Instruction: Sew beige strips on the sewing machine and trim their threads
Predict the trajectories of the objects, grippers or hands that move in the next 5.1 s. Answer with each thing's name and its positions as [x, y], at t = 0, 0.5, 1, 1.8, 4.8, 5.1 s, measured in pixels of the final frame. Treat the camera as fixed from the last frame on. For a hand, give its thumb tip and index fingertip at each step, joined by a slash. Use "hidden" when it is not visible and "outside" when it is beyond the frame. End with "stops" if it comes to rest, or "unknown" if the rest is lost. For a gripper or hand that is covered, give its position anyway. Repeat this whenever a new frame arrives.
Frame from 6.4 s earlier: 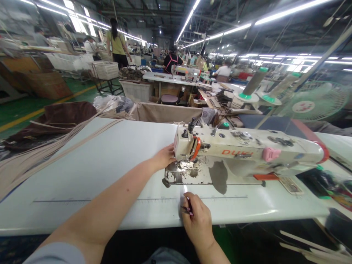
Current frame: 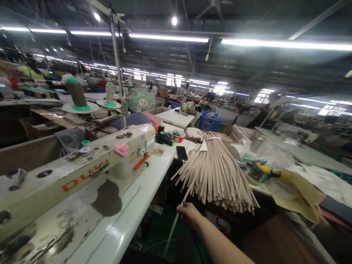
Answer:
thread snips: [184, 205] [175, 209] hidden hidden outside outside
beige strip: hidden hidden hidden [32, 255] hidden outside
beige strip: [183, 202] [181, 197] [174, 191] [134, 212] outside outside
right hand: [178, 199]/[179, 205] [168, 201]/[171, 207] [174, 182]/[172, 188] [131, 229]/[135, 222] outside outside

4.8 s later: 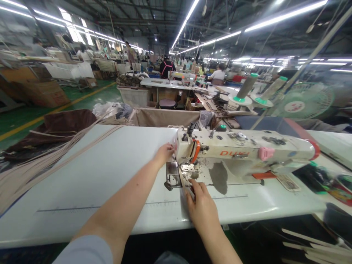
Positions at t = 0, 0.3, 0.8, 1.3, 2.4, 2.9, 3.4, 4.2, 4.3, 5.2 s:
thread snips: [191, 191] [188, 193] [168, 185] [156, 181] hidden hidden hidden [184, 205] [186, 202] [212, 209]
beige strip: hidden [166, 136] [159, 142] [151, 153] hidden hidden [65, 159] hidden hidden hidden
beige strip: [182, 180] [181, 177] [179, 173] [179, 173] [178, 171] [178, 171] [178, 171] [181, 184] [182, 191] [181, 188]
right hand: [188, 189]/[187, 179] [183, 190]/[181, 185] [163, 179]/[161, 188] [155, 176]/[154, 186] [184, 197]/[182, 182] unknown

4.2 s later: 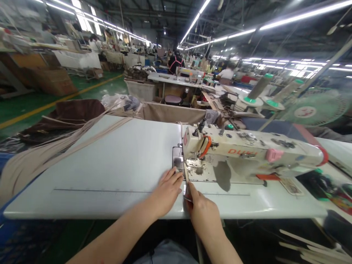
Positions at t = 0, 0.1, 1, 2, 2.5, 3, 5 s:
thread snips: [188, 198] [191, 196] [215, 204] [215, 204] [215, 205] stops
beige strip: [186, 178] [188, 185] [187, 182] [183, 146] [182, 142] [181, 132] [164, 169]
left hand: [178, 187]/[184, 176] [180, 187]/[188, 178] [185, 190]/[188, 180] [187, 181]/[186, 168] [180, 170]/[183, 164] [184, 157]/[187, 152] [184, 196]/[187, 176]
right hand: [191, 198]/[188, 183] [191, 197]/[190, 185] [206, 194]/[204, 197] [207, 193]/[204, 198] [207, 193]/[204, 198] [209, 194]/[205, 198] [207, 197]/[204, 201]

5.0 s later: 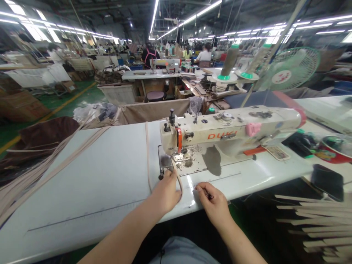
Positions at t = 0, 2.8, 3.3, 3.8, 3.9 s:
thread snips: [208, 195] [265, 236] [293, 236] hidden hidden
beige strip: [150, 172] [175, 174] [180, 195] [182, 198] [184, 201]
beige strip: hidden [272, 233] [291, 229] [291, 219] [278, 209]
left hand: [177, 193]/[177, 171] [179, 189]/[180, 184] [177, 187]/[179, 183] [180, 189]/[182, 182] [178, 189]/[182, 183]
right hand: [198, 187]/[196, 192] [259, 219]/[258, 227] [281, 218]/[277, 225] [289, 210]/[275, 213] [269, 204]/[261, 208]

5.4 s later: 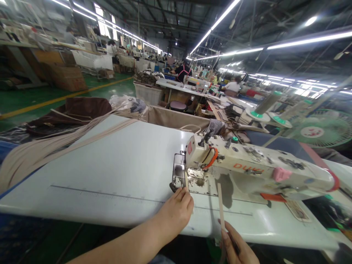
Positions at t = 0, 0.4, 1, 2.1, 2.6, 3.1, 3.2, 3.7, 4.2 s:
thread snips: hidden [230, 240] [222, 237] [196, 214] [194, 209] [194, 207] [197, 209] [190, 203] [171, 185]
beige strip: [186, 182] [186, 182] [185, 171] hidden hidden [186, 132] [185, 132] [173, 139] [165, 150]
beige strip: hidden [221, 217] [215, 214] [191, 199] [190, 193] [190, 192] [191, 192] [190, 182] [190, 182]
left hand: [187, 202]/[192, 197] [185, 202]/[190, 197] [179, 183]/[187, 182] unknown

